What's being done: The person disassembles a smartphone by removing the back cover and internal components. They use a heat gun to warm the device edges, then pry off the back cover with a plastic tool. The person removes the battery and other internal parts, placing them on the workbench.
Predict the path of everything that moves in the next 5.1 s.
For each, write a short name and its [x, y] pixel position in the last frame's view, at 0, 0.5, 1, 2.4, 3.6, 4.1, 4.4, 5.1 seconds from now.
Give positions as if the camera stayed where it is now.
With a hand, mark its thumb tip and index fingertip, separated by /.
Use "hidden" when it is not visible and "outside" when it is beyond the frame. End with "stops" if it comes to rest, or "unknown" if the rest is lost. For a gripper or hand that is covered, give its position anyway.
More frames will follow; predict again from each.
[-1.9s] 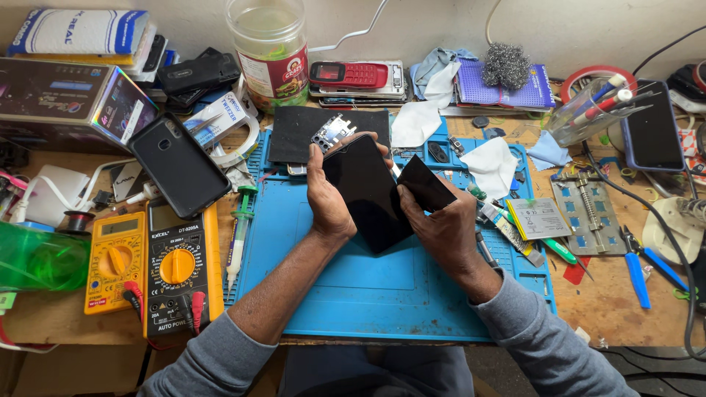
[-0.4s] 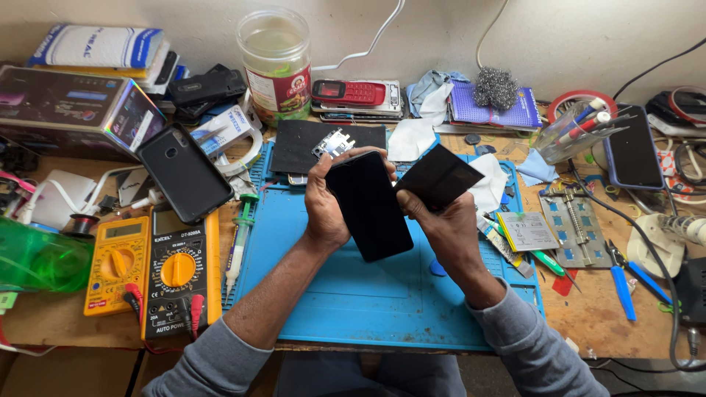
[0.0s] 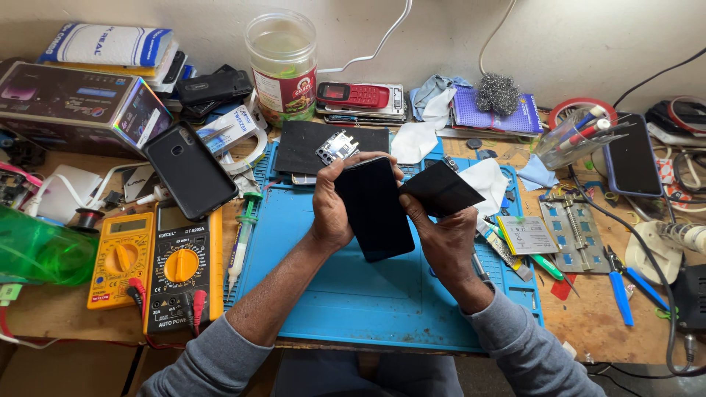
smartphone display panel with orange flex cable: [374, 208] [380, 211] [393, 222] [403, 234] [424, 233] [424, 239] [426, 243] [418, 250]
smartphone body frame: [374, 210] [380, 212] [393, 222] [403, 234] [424, 233] [424, 239] [426, 243] [418, 250]
thin black plastic prying sheet: [442, 189] [451, 184] [462, 189] [494, 211] [502, 216] [535, 197] [456, 226] [438, 233]
left hand: [335, 157]/[389, 161] [347, 167]/[392, 162] [370, 181]/[411, 174] [402, 213]/[442, 208] [390, 250]/[410, 214] [411, 264]/[406, 216] stops
right hand: [402, 201]/[404, 191] [409, 200]/[413, 190] [417, 193]/[427, 182] [454, 226]/[452, 209] [465, 226]/[460, 211] [483, 211]/[487, 198] [450, 231]/[450, 217] [459, 237]/[444, 216]

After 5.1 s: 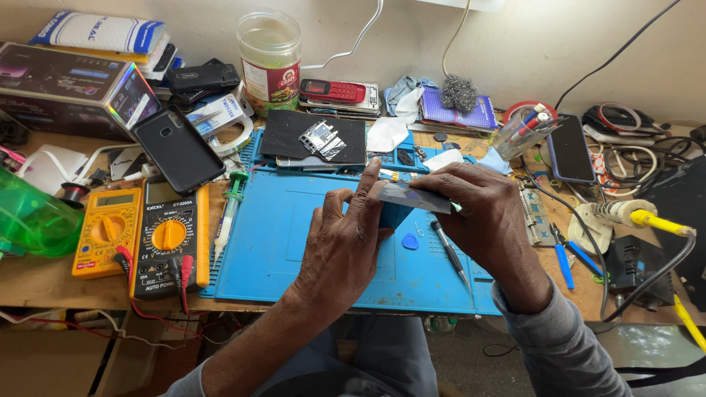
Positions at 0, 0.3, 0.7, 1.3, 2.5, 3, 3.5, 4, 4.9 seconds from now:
thin black plastic prying sheet: [411, 197] [416, 188] [443, 185] [433, 189] [417, 204] [418, 205] [435, 206] [424, 217] [413, 237]
left hand: [389, 232]/[384, 179] [391, 235]/[386, 179] [386, 225]/[385, 178] [385, 224]/[387, 178] [400, 212]/[390, 165] [407, 200]/[391, 167] [403, 196]/[389, 168] [407, 198]/[391, 166] [411, 200]/[386, 172]
right hand: [429, 201]/[416, 181] [427, 195]/[423, 183] [425, 203]/[435, 189] [417, 212]/[433, 200] [413, 213]/[429, 217] [409, 216]/[422, 216] [423, 206]/[430, 205] [410, 219]/[414, 221] [401, 232]/[407, 231]

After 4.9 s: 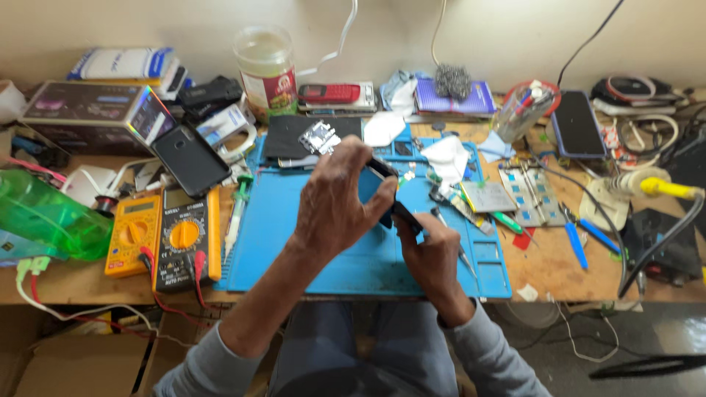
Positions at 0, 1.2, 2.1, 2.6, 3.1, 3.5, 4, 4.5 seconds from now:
smartphone display panel with orange flex cable: [375, 187] [382, 178] [380, 172] [380, 172] [370, 180] [365, 180] [359, 186] [367, 192]
smartphone body frame: [379, 185] [386, 176] [383, 169] [384, 169] [375, 181] [373, 190] [369, 189] [369, 209]
thin black plastic prying sheet: [407, 218] [422, 205] [407, 205] [397, 216] [435, 205] [430, 213] [431, 213] [453, 189]
left hand: [394, 179]/[368, 155] [382, 191]/[375, 156] [396, 176]/[371, 146] [398, 177]/[374, 145] [391, 182]/[368, 157] [365, 194]/[362, 169] [363, 215]/[361, 165] [349, 213]/[371, 171]
right hand: [395, 213]/[402, 212] [403, 210]/[410, 210] [386, 209]/[395, 204] [386, 216]/[395, 215] [411, 210]/[413, 200] [406, 219]/[408, 212] [408, 220]/[410, 210] [424, 193]/[420, 177]

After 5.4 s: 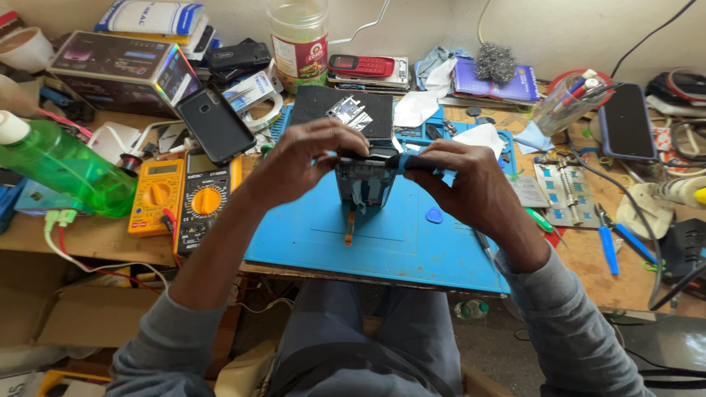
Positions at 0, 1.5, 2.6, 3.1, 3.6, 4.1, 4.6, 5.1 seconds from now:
smartphone display panel with orange flex cable: [364, 158] [373, 145] [367, 181] [363, 185] [363, 197] [337, 203] [344, 194] [358, 190]
smartphone body frame: [365, 185] [372, 181] [362, 195] [357, 199] [353, 217] [334, 215] [340, 216] [358, 220]
thin black plastic prying sheet: [419, 163] [409, 173] [435, 217] [400, 235] [366, 252] [418, 235] [388, 227] [453, 176]
left hand: [351, 161]/[371, 150] [373, 164]/[379, 138] [357, 206]/[361, 191] [351, 207]/[362, 197] [330, 209]/[353, 206] [324, 212]/[340, 211] [325, 217]/[357, 203] [348, 250]/[369, 189]
right hand: [411, 173]/[410, 164] [397, 181]/[407, 181] [399, 208]/[399, 199] [384, 228]/[381, 203] [386, 248]/[379, 225] [409, 228]/[405, 218] [391, 226]/[382, 205] [437, 202]/[462, 184]

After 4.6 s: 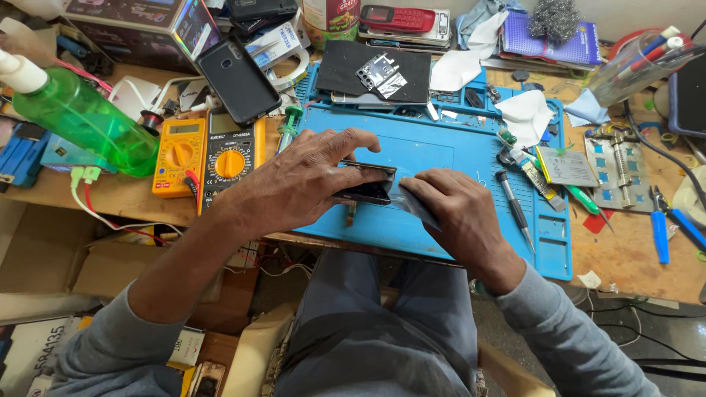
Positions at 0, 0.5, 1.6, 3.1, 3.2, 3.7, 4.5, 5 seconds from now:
smartphone display panel with orange flex cable: [370, 169] [385, 165] [334, 105] [316, 97] [313, 98] [322, 96] [305, 111] [332, 125]
smartphone body frame: [364, 193] [379, 184] [394, 172] [377, 175] stops
thin black plastic prying sheet: [415, 206] [488, 152] [501, 199] stops
left hand: [348, 194]/[384, 180] [371, 230]/[397, 165] [326, 110]/[307, 48] [335, 144]/[329, 125] [334, 144]/[327, 123] [338, 147]/[330, 121] [326, 136]/[322, 133] [349, 148]/[343, 144]
right hand: [417, 205]/[408, 182] [466, 180]/[495, 161] [418, 232]/[453, 175] [406, 231]/[446, 183] stops

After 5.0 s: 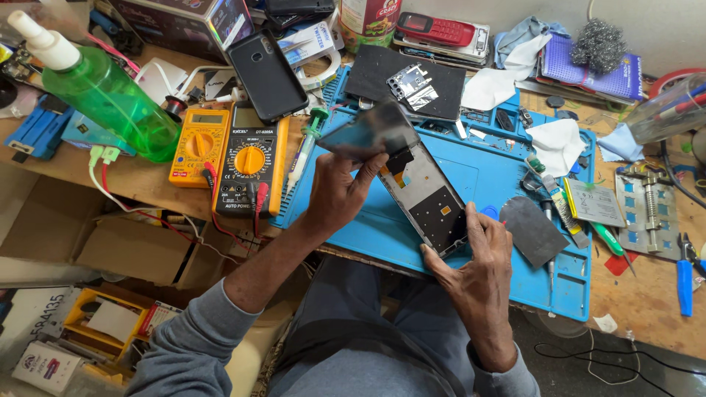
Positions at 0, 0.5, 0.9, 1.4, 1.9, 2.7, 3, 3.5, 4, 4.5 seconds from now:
smartphone display panel with orange flex cable: [368, 132] [335, 103] [337, 99] [325, 104] [329, 109] [360, 122] [381, 145] [387, 152] [376, 140] [375, 139]
smartphone body frame: [425, 198] [424, 199] [425, 199] [435, 198] [434, 198] [419, 234] stops
left hand: [382, 158]/[376, 153] [358, 133]/[358, 128] [365, 139]/[364, 135] [349, 137]/[351, 131] [336, 128]/[341, 126] [354, 139]/[356, 138] [376, 160]/[379, 158] [383, 169]/[395, 168] [377, 173]/[384, 157] [380, 176]/[386, 153]
right hand: [426, 249]/[471, 202] [424, 250]/[467, 205] [425, 249]/[468, 206] [425, 247]/[473, 207] [426, 247]/[472, 208] [438, 220]/[450, 195] [407, 189]/[400, 173] [404, 192]/[401, 178] [402, 205]/[404, 183] [396, 213]/[388, 203]

